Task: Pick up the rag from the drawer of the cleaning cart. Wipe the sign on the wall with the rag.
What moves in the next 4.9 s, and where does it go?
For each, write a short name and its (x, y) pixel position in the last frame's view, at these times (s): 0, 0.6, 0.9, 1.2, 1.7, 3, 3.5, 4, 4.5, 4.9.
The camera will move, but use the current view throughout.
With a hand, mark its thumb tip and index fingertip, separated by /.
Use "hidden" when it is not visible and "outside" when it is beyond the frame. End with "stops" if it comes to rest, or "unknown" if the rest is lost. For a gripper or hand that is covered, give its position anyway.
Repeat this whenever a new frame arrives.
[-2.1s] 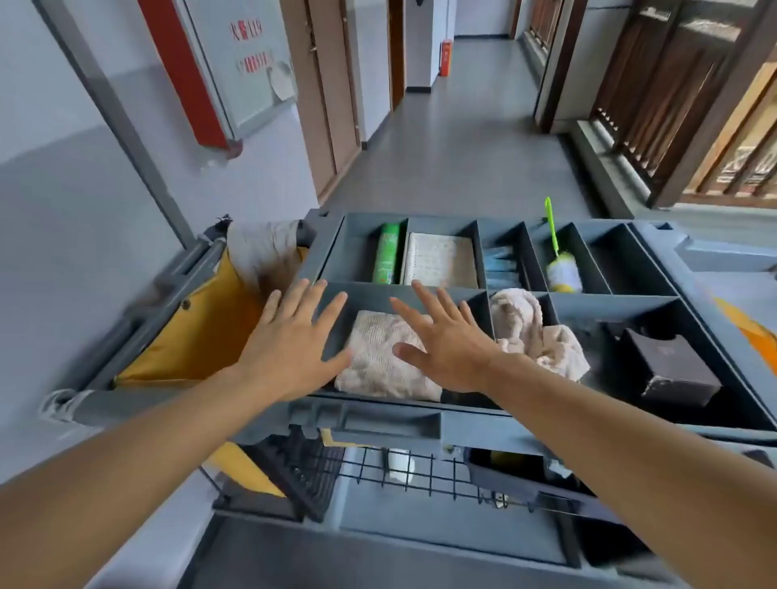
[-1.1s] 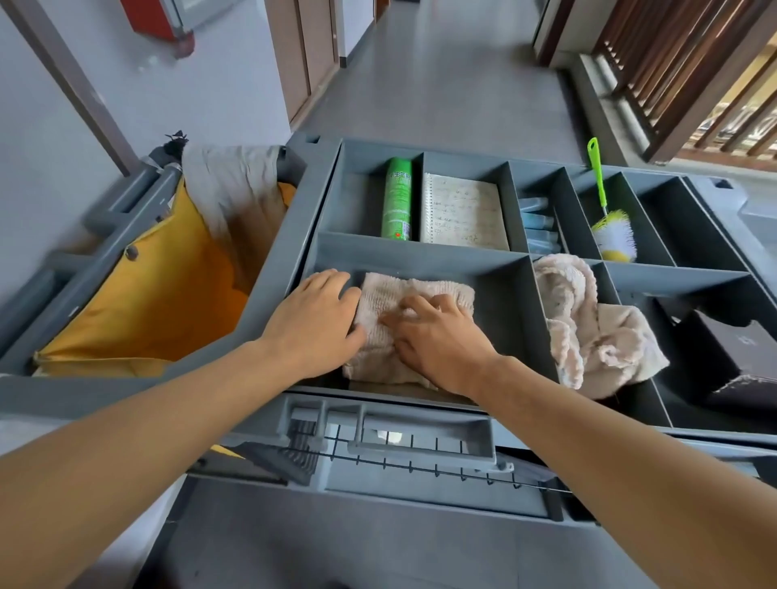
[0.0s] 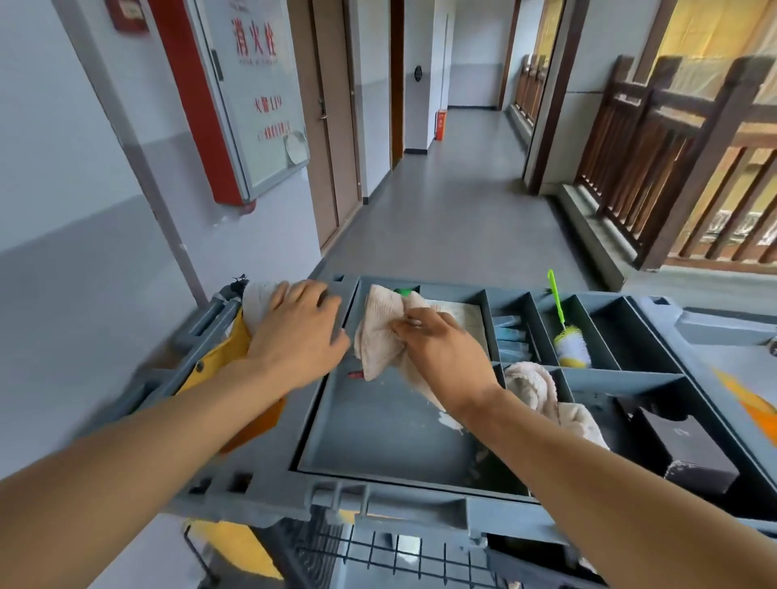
beige rag with red tag: (395, 334) (292, 142) outside hidden hidden hidden hidden hidden hidden hidden
left hand: (341, 328)/(333, 302) (193, 137)/(164, 79) outside unknown
right hand: (416, 355)/(396, 323) (301, 116)/(295, 100) outside unknown

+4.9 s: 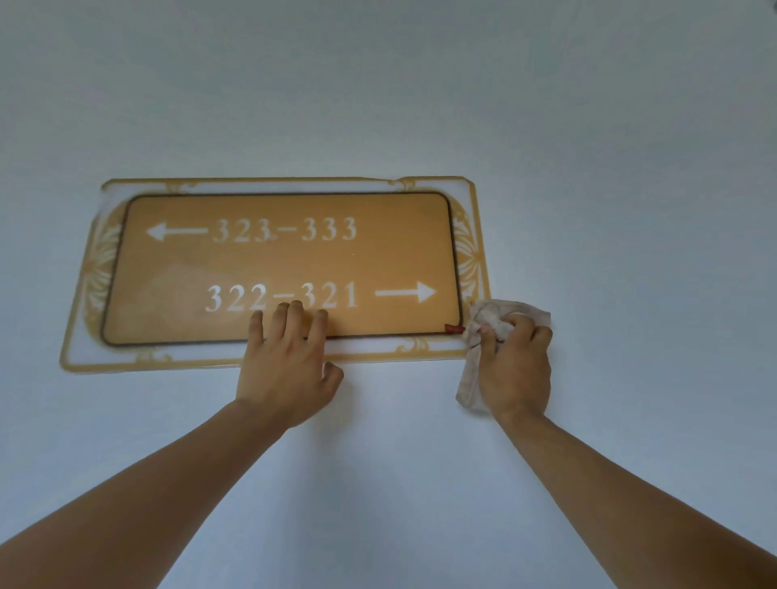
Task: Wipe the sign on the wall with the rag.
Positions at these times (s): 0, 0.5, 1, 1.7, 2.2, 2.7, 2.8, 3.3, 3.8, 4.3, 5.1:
beige rag with red tag: (492, 342) (445, 364) (321, 365) (121, 376) (2, 385) (24, 244) (34, 235) (96, 190) (128, 189) (103, 215) (66, 289)
left hand: (328, 367)/(312, 320) (244, 375)/(233, 330) (85, 395)/(89, 344) (1, 407)/(11, 357) outside outside outside (23, 261)/(18, 218) (33, 245)/(38, 208) (28, 258)/(40, 220) outside/(16, 257)
right hand: (488, 328)/(510, 325) (454, 343)/(482, 349) (323, 349)/(354, 353) (112, 366)/(145, 365) outside/(27, 358) (14, 243)/(26, 213) (23, 231)/(35, 201) (90, 173)/(96, 167) (107, 166)/(126, 156) (66, 201)/(82, 190) (54, 290)/(60, 282)

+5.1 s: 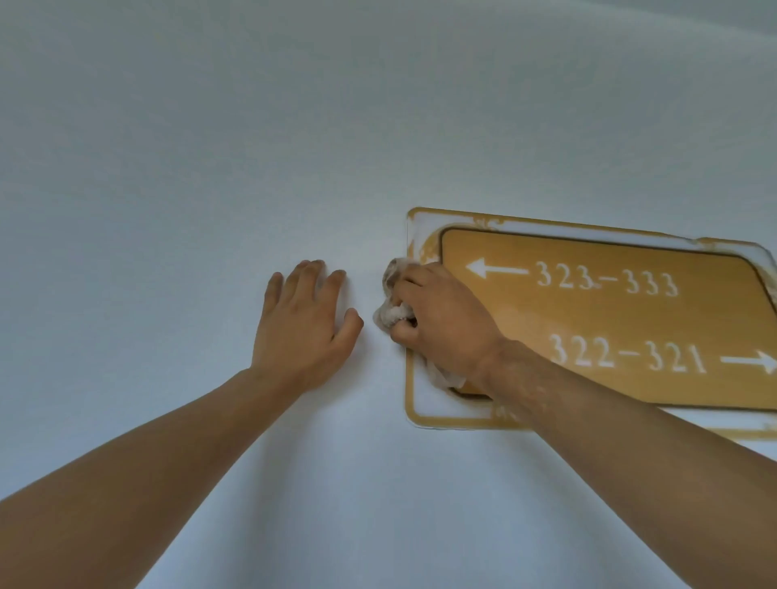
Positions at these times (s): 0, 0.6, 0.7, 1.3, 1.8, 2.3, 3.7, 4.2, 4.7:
beige rag with red tag: (410, 316) (431, 457) (454, 471) (502, 287) (452, 223) (423, 232) (616, 248) (733, 260) outside
left hand: (349, 310)/(337, 274) (371, 421)/(352, 370) (376, 424)/(353, 371) (387, 301)/(370, 255) (385, 255)/(380, 217) (396, 262)/(390, 241) (562, 264)/(533, 243) (644, 267)/(605, 242) (657, 275)/(622, 253)
right hand: (401, 316)/(398, 307) (424, 478)/(400, 450) (448, 489)/(420, 458) (502, 284)/(482, 260) (455, 213)/(441, 203) (410, 205)/(427, 207) (617, 230)/(620, 234) (742, 244)/(728, 244) outside

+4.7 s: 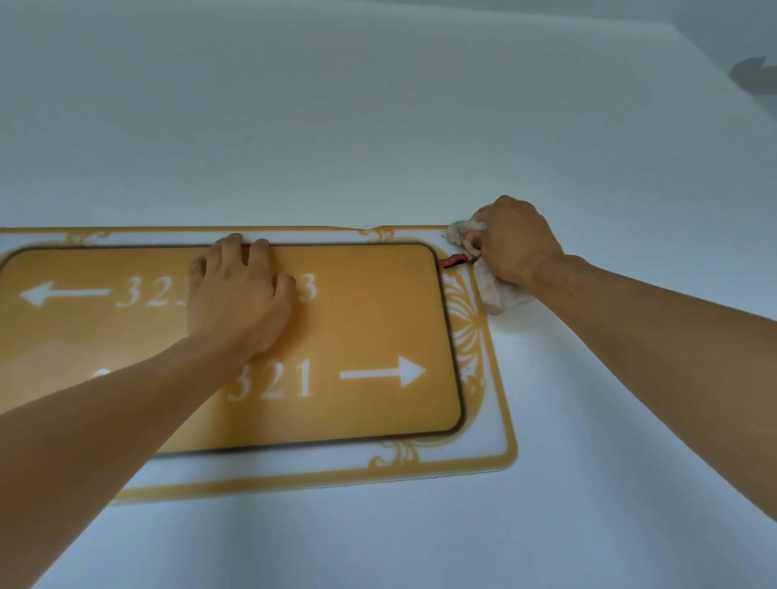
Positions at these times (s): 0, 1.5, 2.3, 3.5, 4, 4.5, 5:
beige rag with red tag: (483, 261) (478, 282) (439, 255) (442, 273) (445, 294) (444, 322) (443, 354)
left hand: (279, 277)/(261, 255) (342, 371)/(334, 307) (347, 341)/(331, 298) (357, 341)/(342, 303) (356, 354)/(339, 311) (362, 363)/(344, 319) (365, 375)/(343, 332)
right hand: (481, 239)/(481, 243) (466, 249)/(470, 239) (424, 222)/(441, 216) (421, 250)/(440, 242) (421, 275)/(441, 265) (418, 302)/(439, 291) (413, 348)/(435, 331)

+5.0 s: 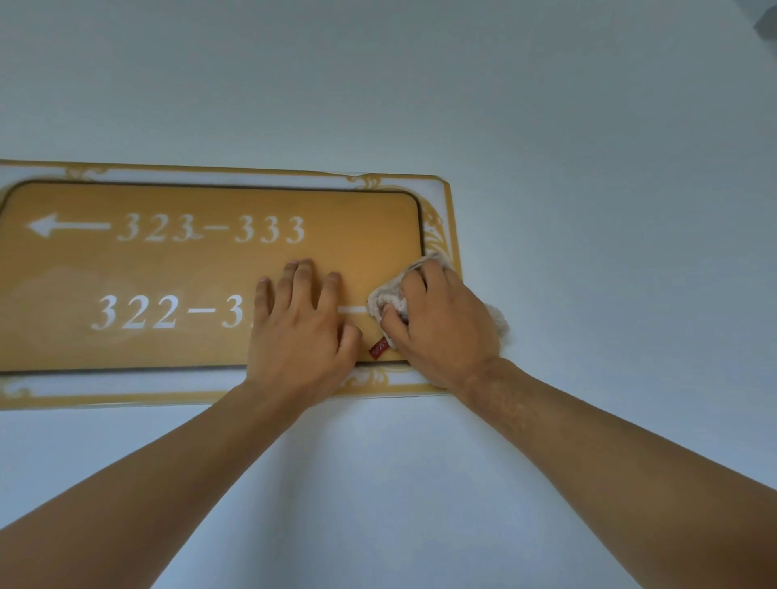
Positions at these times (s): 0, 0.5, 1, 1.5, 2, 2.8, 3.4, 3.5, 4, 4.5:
beige rag with red tag: (419, 306) (412, 349) (395, 401) (406, 267) (391, 193) (343, 223) (300, 307) (298, 319) (287, 395) (246, 412)
left hand: (345, 321)/(328, 282) (343, 347)/(328, 303) (310, 363)/(298, 317) (226, 315)/(211, 278) (190, 280)/(181, 236) (213, 294)/(207, 256) (214, 340)/(211, 297) (210, 353)/(209, 305) (200, 384)/(198, 326) (188, 383)/(189, 331)
right hand: (391, 299)/(414, 285) (382, 351)/(405, 334) (376, 410)/(389, 394) (415, 287)/(420, 243) (393, 198)/(402, 165) (307, 203)/(333, 193) (260, 307)/(291, 290) (256, 324)/(287, 306) (243, 408)/(280, 389) (210, 422)/(253, 402)

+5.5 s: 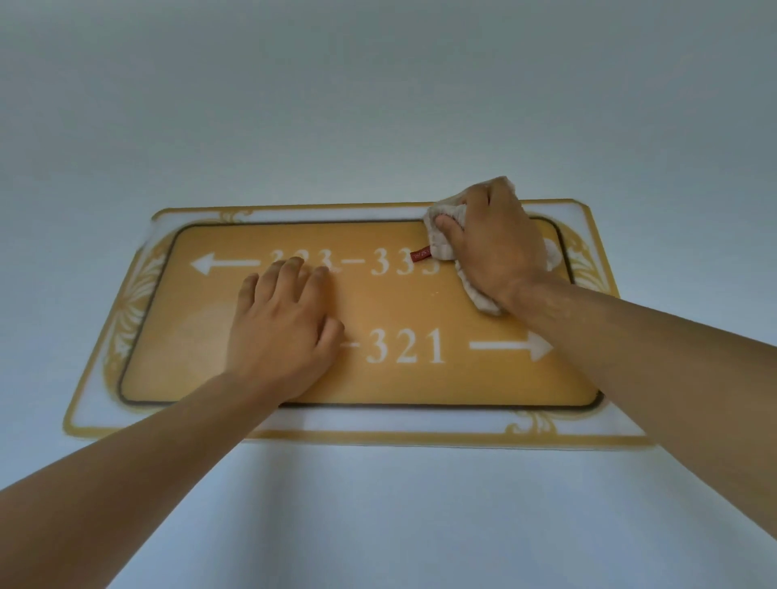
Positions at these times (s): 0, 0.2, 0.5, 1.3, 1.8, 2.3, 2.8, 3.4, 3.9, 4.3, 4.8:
beige rag with red tag: (467, 240) (464, 220) (456, 224) (396, 304) (374, 385) (361, 449) (386, 289) (380, 224) (341, 234) (316, 264) (288, 323)
left hand: (328, 321)/(318, 275) (306, 318)/(295, 278) (281, 316)/(277, 276) (285, 331)/(276, 288) (278, 362)/(275, 312) (273, 390)/(273, 338) (250, 343)/(250, 301) (213, 330)/(215, 295) (210, 329)/(214, 295) (210, 334)/(212, 295) (196, 346)/(207, 304)
right hand: (444, 211)/(471, 198) (447, 184)/(475, 181) (431, 189)/(463, 188) (352, 287)/(386, 281) (333, 392)/(368, 380) (321, 460)/(356, 446) (354, 259)/(381, 253) (352, 186)/(383, 182) (302, 201)/(336, 197) (264, 242)/(299, 232) (245, 322)/(275, 307)

